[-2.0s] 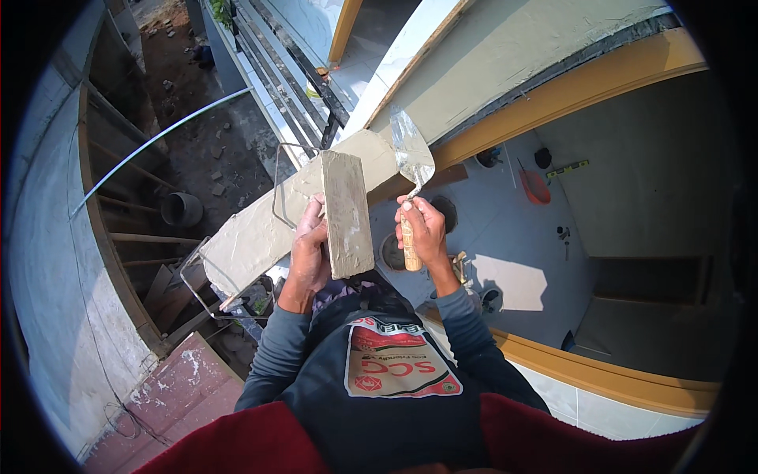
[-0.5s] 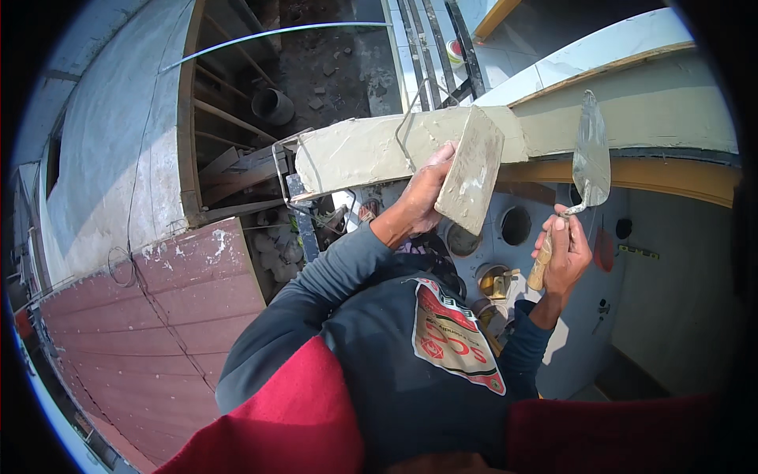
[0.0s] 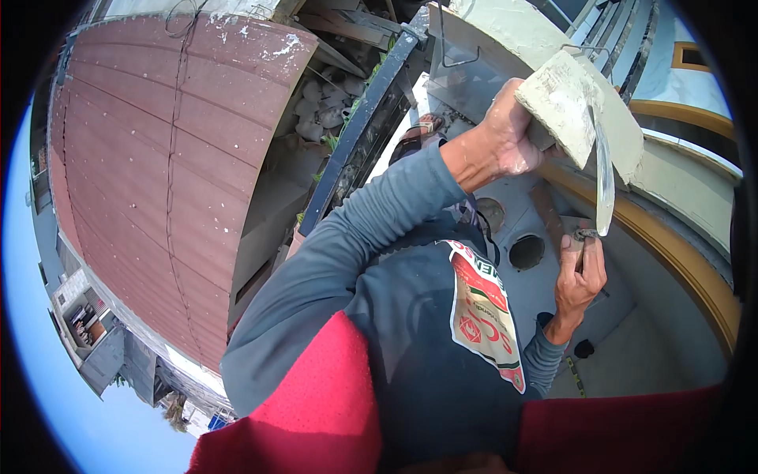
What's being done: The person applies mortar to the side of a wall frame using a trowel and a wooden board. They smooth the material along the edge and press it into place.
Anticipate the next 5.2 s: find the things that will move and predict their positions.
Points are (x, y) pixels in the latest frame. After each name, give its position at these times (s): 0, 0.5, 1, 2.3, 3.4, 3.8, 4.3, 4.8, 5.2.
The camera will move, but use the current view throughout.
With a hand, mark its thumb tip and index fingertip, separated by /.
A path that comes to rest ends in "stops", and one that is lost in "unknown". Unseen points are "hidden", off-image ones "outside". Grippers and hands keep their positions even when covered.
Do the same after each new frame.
pointed metal trowel with wooden handle: (603, 213) (550, 234) (524, 257) (578, 254) (602, 184) (600, 187) (625, 228) (641, 223) (622, 222)
rectangular wooden plastering board: (561, 104) (519, 207) (502, 150) (506, 157) (625, 61) (625, 63) (620, 73) (609, 82) (608, 86)
left hand: (542, 75)/(572, 82) (514, 179)/(540, 190) (485, 129)/(510, 133) (482, 130)/(516, 143) (626, 57)/(630, 66) (625, 47)/(622, 52) (623, 68)/(613, 58) (610, 76)/(603, 66) (611, 80)/(604, 68)
right hand: (570, 238)/(581, 225) (571, 266)/(551, 274) (546, 278)/(529, 287) (563, 277)/(573, 275) (579, 210)/(588, 219) (568, 208)/(579, 212) (585, 228)/(592, 232) (618, 224)/(609, 222) (598, 221)/(587, 222)

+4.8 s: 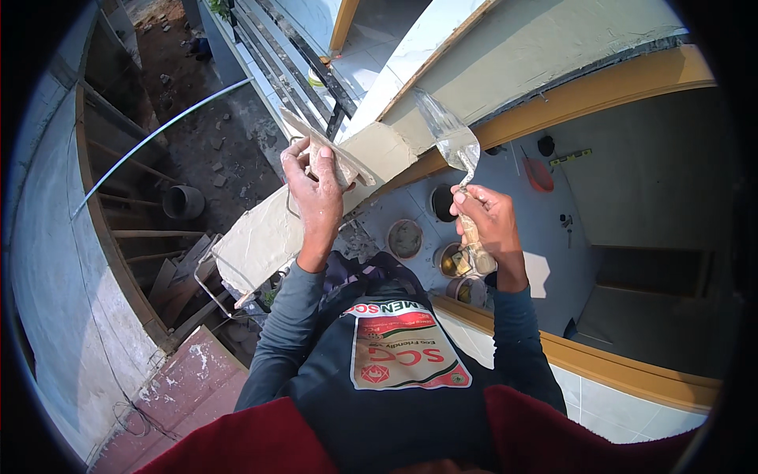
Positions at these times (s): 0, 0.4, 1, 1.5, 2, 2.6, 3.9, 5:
pointed metal trowel with wooden handle: (463, 160) (456, 178) (476, 163) (508, 129) (568, 57) (451, 201) (491, 199) (498, 203)
rectangular wooden plastering board: (329, 147) (334, 158) (348, 180) (347, 176) (352, 180) (365, 170) outside outside
left hand: (324, 148)/(311, 141) (330, 156)/(314, 148) (342, 176)/(329, 162) (343, 172)/(328, 156) (345, 169)/(331, 153) (369, 183)/(346, 152) unknown
right hand: (458, 196)/(453, 193) (449, 211)/(446, 214) (466, 208)/(461, 207) (492, 177)/(487, 194) (550, 104)/(516, 87) (440, 241)/(432, 232) (483, 234)/(474, 227) (488, 236)/(479, 228)

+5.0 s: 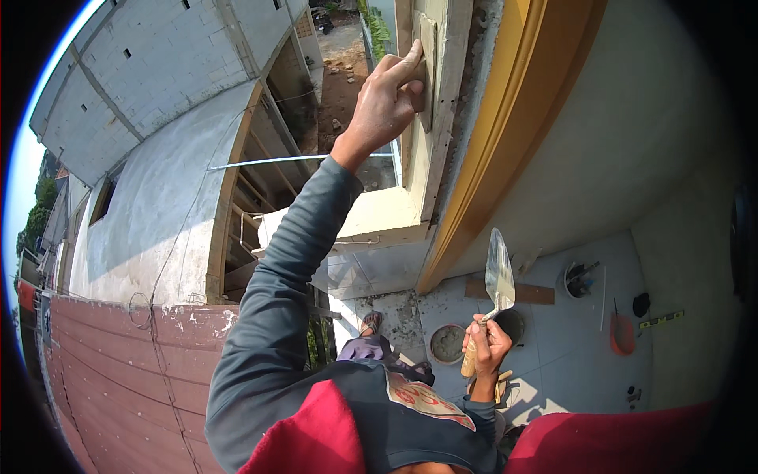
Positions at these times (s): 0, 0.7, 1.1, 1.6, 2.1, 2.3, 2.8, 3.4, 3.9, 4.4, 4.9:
pointed metal trowel with wooden handle: (501, 297) (512, 290) (498, 288) (448, 252) (472, 41) (466, 93) (443, 244) (467, 367) (457, 363) (447, 348) (445, 361)
rectangular wooden plastering board: (426, 73) (419, 154) (414, 198) (332, 276) (361, 264) (360, 263) (354, 267) (408, 311) (403, 354) (391, 360) (410, 346)
left hand: (413, 85)/(416, 46) (414, 14)/outside (408, 214)/(406, 172) (326, 286)/(328, 260) (351, 268)/(359, 247) (351, 267)/(360, 247) (344, 269)/(355, 251) (404, 308)/(414, 305) (400, 344)/(404, 350) (389, 354)/(392, 357) (408, 342)/(412, 342)
right hand: (476, 325)/(474, 318) (483, 323)/(482, 314) (472, 322)/(472, 310) (430, 292)/(431, 281) (465, 79)/(466, 85) (455, 125)/(458, 128) (423, 273)/(426, 271) (448, 374)/(449, 383) (445, 366)/(445, 370) (439, 354)/(438, 357) (444, 367)/(439, 369)

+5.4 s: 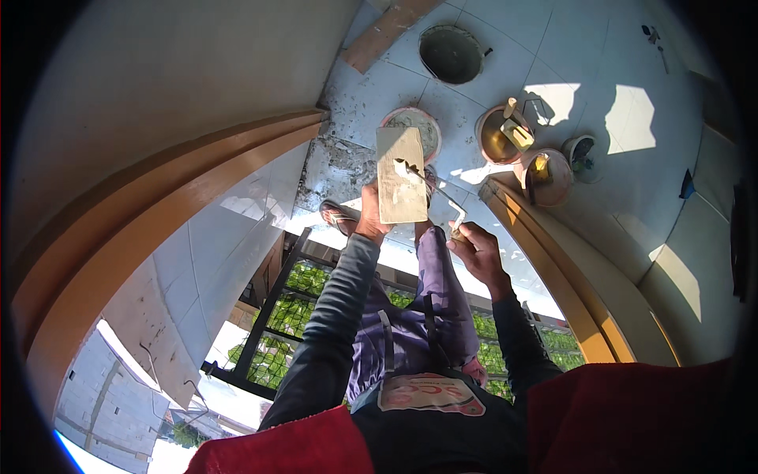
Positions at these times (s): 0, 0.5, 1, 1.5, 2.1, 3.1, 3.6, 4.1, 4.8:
pointed metal trowel with wooden handle: (441, 192) (419, 279) (159, 447) hidden (157, 428) (84, 417) hidden (102, 358) (80, 411)
rectangular wooden plastering board: (402, 175) (222, 289) (139, 381) (107, 354) (100, 351) (153, 353) (151, 360) (147, 364) (150, 371)
left hand: (381, 178)/(399, 172) (206, 313)/(218, 288) (146, 387)/(125, 374) (116, 357)/(93, 347) (104, 350)/(84, 344) (150, 355)/(137, 339) (146, 361)/(133, 341) (143, 368)/(128, 346) (146, 375)/(130, 352)
right hand: (450, 242)/(453, 225) (449, 302)/(444, 295) (240, 463)/(222, 444) outside/(118, 464) (226, 461)/(208, 468) (132, 437)/(148, 432) unknown

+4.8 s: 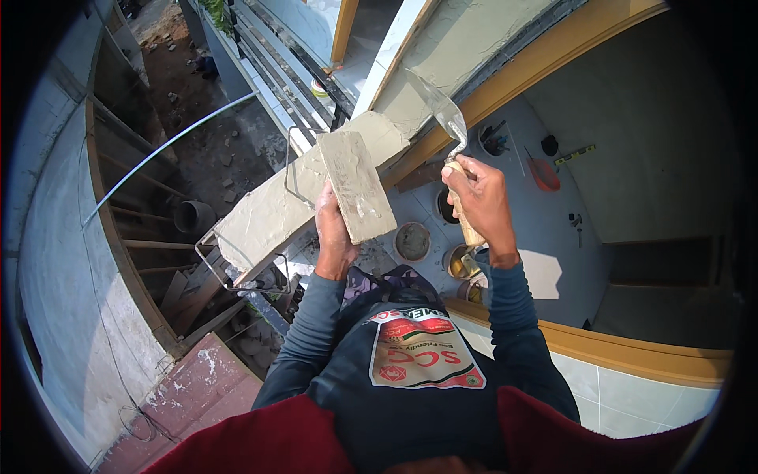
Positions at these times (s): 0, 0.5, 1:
pointed metal trowel with wooden handle: (456, 130) (434, 141) (482, 99)
right hand: (443, 173)/(442, 170) (427, 183)/(429, 186) (479, 142)/(472, 147)

